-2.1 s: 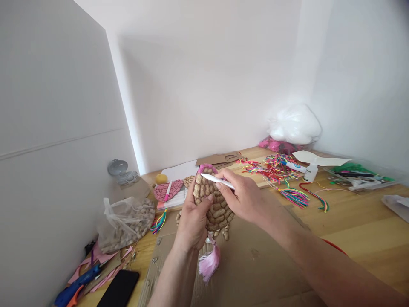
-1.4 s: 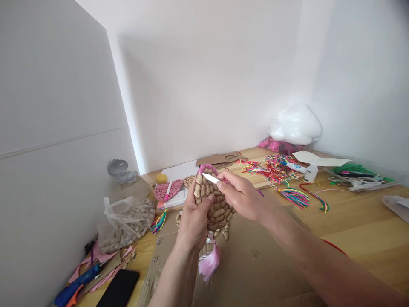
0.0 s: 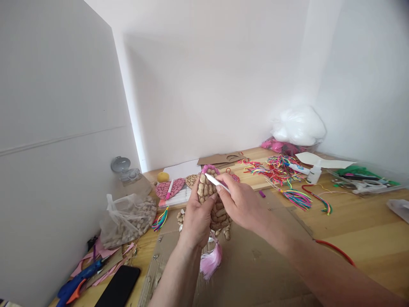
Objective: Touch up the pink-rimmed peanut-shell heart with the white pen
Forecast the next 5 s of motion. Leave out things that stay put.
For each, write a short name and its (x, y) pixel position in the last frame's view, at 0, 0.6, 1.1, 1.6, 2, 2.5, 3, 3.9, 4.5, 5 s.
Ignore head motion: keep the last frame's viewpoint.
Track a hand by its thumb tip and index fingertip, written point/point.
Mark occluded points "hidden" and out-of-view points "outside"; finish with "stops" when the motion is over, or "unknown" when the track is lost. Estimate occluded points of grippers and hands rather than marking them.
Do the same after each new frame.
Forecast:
pink-rimmed peanut-shell heart with tassel: (217, 206) (217, 205) (217, 204) (216, 205) (215, 207) (212, 198) (209, 191) (209, 192) (222, 198) (227, 219)
white pen: (218, 183) (218, 182) (218, 182) (216, 183) (214, 183) (215, 181) (216, 182) (218, 185) (241, 156) (249, 158)
left hand: (218, 192)/(205, 171) (218, 192)/(203, 170) (217, 193)/(203, 170) (215, 191)/(201, 170) (216, 190)/(203, 170) (208, 193)/(201, 169) (210, 191)/(202, 169) (212, 191)/(203, 170) (212, 188)/(204, 174) (212, 209)/(204, 195)
right hand: (222, 186)/(216, 182) (222, 184)/(214, 179) (221, 183)/(213, 178) (221, 186)/(212, 178) (219, 188)/(211, 179) (216, 183)/(208, 180) (217, 185)/(212, 193) (218, 182)/(212, 190) (246, 160)/(237, 148) (256, 163)/(245, 156)

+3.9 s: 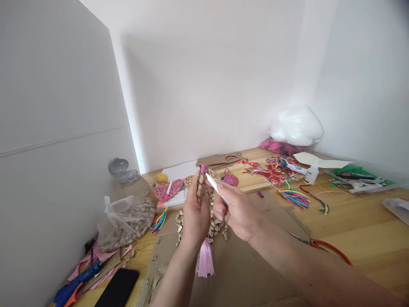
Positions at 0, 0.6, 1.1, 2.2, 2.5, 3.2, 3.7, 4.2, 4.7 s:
pink-rimmed peanut-shell heart with tassel: (207, 193) (219, 199) (225, 220) (229, 285) outside (242, 277) (243, 251) (253, 256) (256, 259)
white pen: (215, 186) (238, 157) (246, 159) (282, 208) (276, 212) (252, 261) (260, 243) (263, 236) (261, 238)
left hand: (210, 192)/(200, 171) (210, 189)/(202, 175) (210, 210)/(202, 196) unknown
right hand: (215, 183)/(210, 191) (243, 162)/(234, 149) (252, 165)/(242, 157) (282, 212)/(277, 208) (280, 216)/(273, 210) (261, 272)/(261, 272) (265, 250)/(262, 245) (266, 244)/(259, 235) (267, 247)/(262, 240)

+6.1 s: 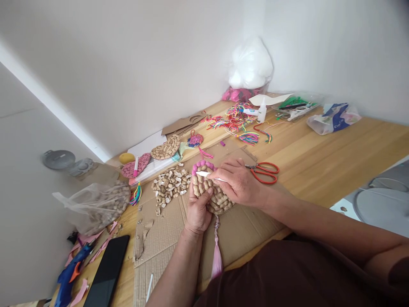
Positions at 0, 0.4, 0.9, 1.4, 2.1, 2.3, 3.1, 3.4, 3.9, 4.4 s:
pink-rimmed peanut-shell heart with tassel: (214, 191) (215, 191) (214, 192) (213, 192) (213, 192) (213, 190) (211, 188) (212, 187) (205, 184) (203, 188)
white pen: (208, 176) (212, 174) (212, 177) (212, 179) (211, 178) (213, 173) (229, 150) (229, 149) (238, 143) (234, 147)
left hand: (212, 189)/(196, 171) (212, 189)/(195, 171) (212, 189)/(194, 171) (212, 188)/(195, 171) (212, 188)/(195, 171) (209, 187)/(195, 172) (206, 185)/(197, 176) (208, 186)/(200, 177) (200, 186)/(194, 177) (196, 192)/(191, 180)
right hand: (217, 180)/(209, 179) (218, 176)/(214, 174) (216, 179)/(212, 176) (214, 183)/(210, 180) (213, 180)/(211, 178) (216, 177)/(212, 173) (231, 152)/(229, 151) (232, 150)/(231, 151) (241, 140)/(236, 147) (236, 145)/(233, 152)

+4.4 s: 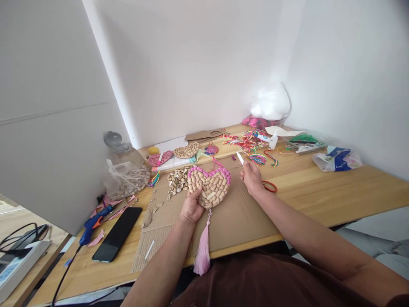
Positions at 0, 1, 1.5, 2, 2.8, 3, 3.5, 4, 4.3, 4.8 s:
pink-rimmed peanut-shell heart with tassel: (210, 187) (218, 197) (219, 196) (218, 195) (210, 186) stops
white pen: (242, 160) (243, 161) (235, 167) stops
left hand: (204, 187)/(201, 178) (210, 196)/(209, 183) (210, 195)/(209, 183) (210, 195)/(209, 182) (203, 187)/(203, 179) (200, 185)/(203, 178) (205, 192)/(202, 177) (204, 189)/(200, 177) (202, 188)/(199, 177) (202, 187)/(203, 179)
right hand: (244, 159)/(240, 165) (241, 161)/(238, 163) (234, 167)/(229, 170) (237, 163)/(235, 164) (236, 164)/(237, 167) (236, 163)/(237, 167) (235, 164)/(237, 168) stops

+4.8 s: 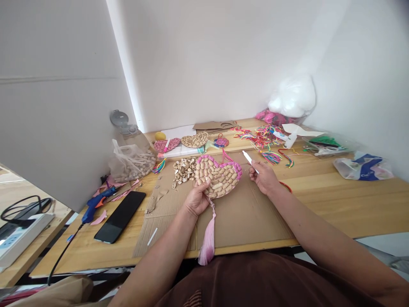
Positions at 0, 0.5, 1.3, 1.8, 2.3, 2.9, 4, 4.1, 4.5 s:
white pen: (250, 161) (255, 156) (217, 166) (222, 174) (228, 174) (227, 178) (230, 177) (232, 180) (239, 189)
left hand: (212, 180)/(213, 171) (214, 182)/(211, 170) (216, 180)/(208, 167) stops
right hand: (249, 161)/(252, 165) (255, 156)/(259, 157) (215, 165)/(214, 166) (218, 176)/(217, 175) (222, 177)/(220, 173) (222, 177)/(221, 176) (224, 178)/(224, 177) (225, 179)/(225, 178) (230, 189)/(230, 189)

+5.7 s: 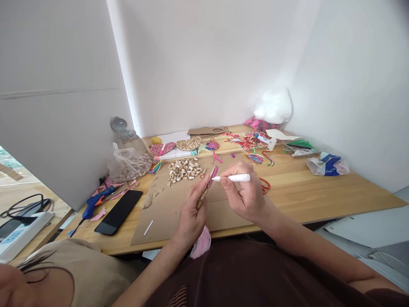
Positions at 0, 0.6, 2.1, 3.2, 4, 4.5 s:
pink-rimmed peanut-shell heart with tassel: (206, 188) (206, 187) (194, 184) (196, 183) (198, 185) (197, 188)
white pen: (231, 178) (231, 175) (226, 199) (221, 197) (219, 197) (224, 190)
left hand: (208, 197)/(209, 177) (206, 197)/(208, 177) (198, 193)/(194, 171) (197, 195)/(197, 172) (196, 196)/(200, 174) (201, 197)/(198, 174)
right hand: (223, 178)/(223, 181) (224, 175)/(224, 179) (214, 205)/(212, 204) (213, 196)/(213, 198) (210, 197)/(212, 199) (214, 191)/(214, 191)

